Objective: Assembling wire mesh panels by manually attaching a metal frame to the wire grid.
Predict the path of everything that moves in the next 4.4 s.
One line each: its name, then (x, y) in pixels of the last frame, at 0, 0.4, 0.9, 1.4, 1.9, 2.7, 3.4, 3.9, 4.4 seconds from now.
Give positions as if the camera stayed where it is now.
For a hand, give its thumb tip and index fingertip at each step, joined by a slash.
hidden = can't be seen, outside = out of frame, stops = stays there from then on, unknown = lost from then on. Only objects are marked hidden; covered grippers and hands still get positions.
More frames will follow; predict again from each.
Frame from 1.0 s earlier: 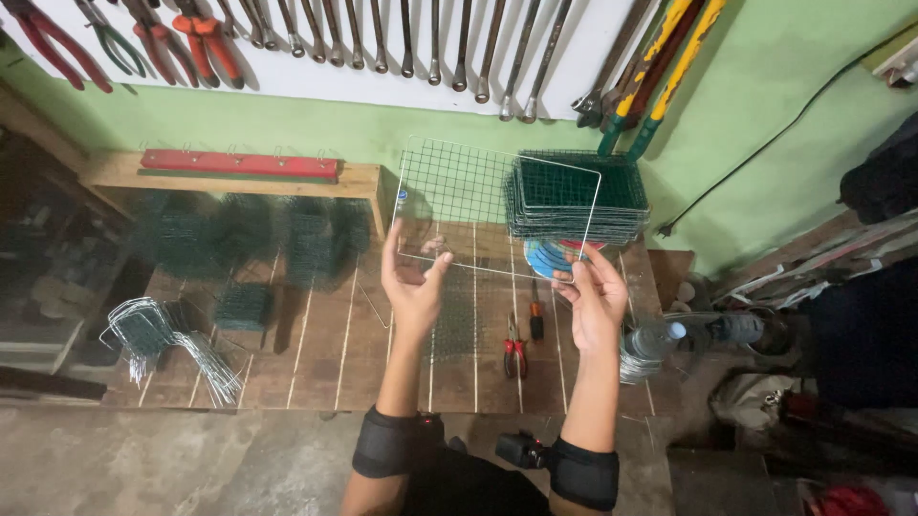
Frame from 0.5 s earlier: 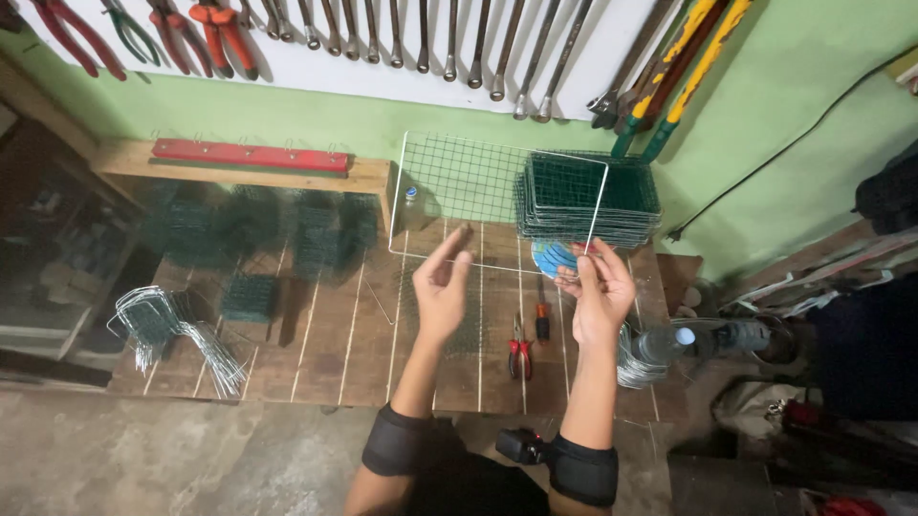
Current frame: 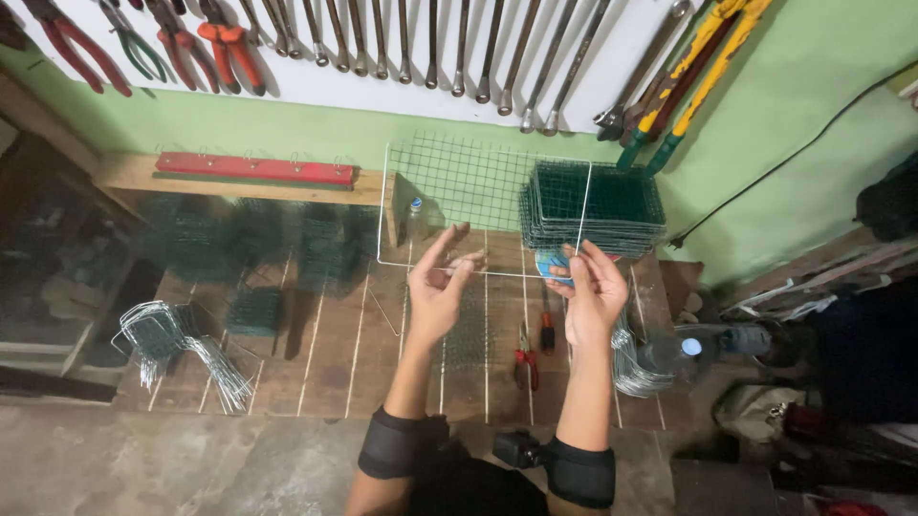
green wire mesh panel with metal frame: (483, 209) (468, 192) (446, 200) (428, 202) (425, 204) (420, 202) (422, 205) (414, 207) (406, 205)
left hand: (468, 263)/(452, 224) (444, 257)/(433, 223) (419, 258)/(413, 236) (404, 256)/(396, 232) (430, 266)/(428, 238) (427, 268)/(422, 240) (430, 273)/(423, 243) (423, 272)/(412, 241) (420, 269)/(405, 236)
right hand: (577, 260)/(583, 240) (558, 258)/(565, 240) (533, 266)/(540, 245) (514, 264)/(521, 245) (512, 262)/(515, 248) (506, 263)/(509, 247) (510, 264)/(511, 247) (500, 269)/(515, 239) (466, 289)/(491, 245)

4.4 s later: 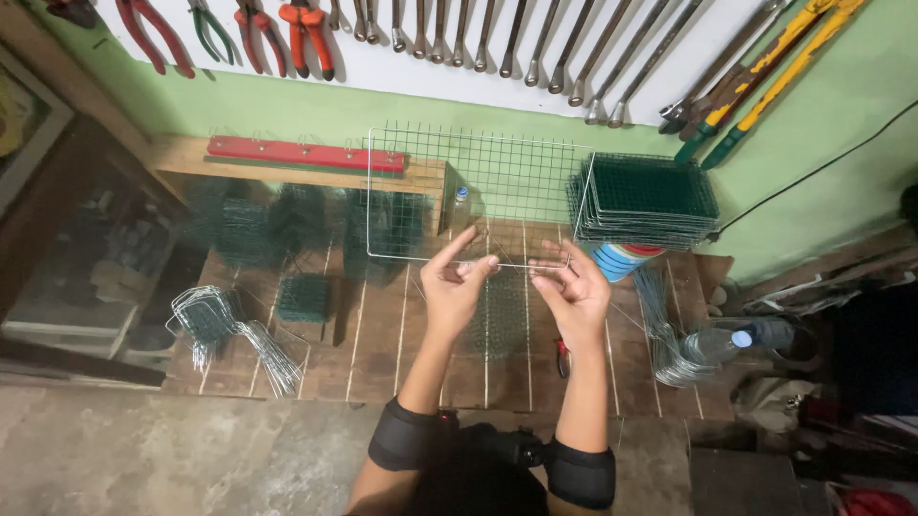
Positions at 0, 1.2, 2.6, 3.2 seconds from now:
right hand: (538, 281)/(564, 238) (518, 280)/(529, 265) stops

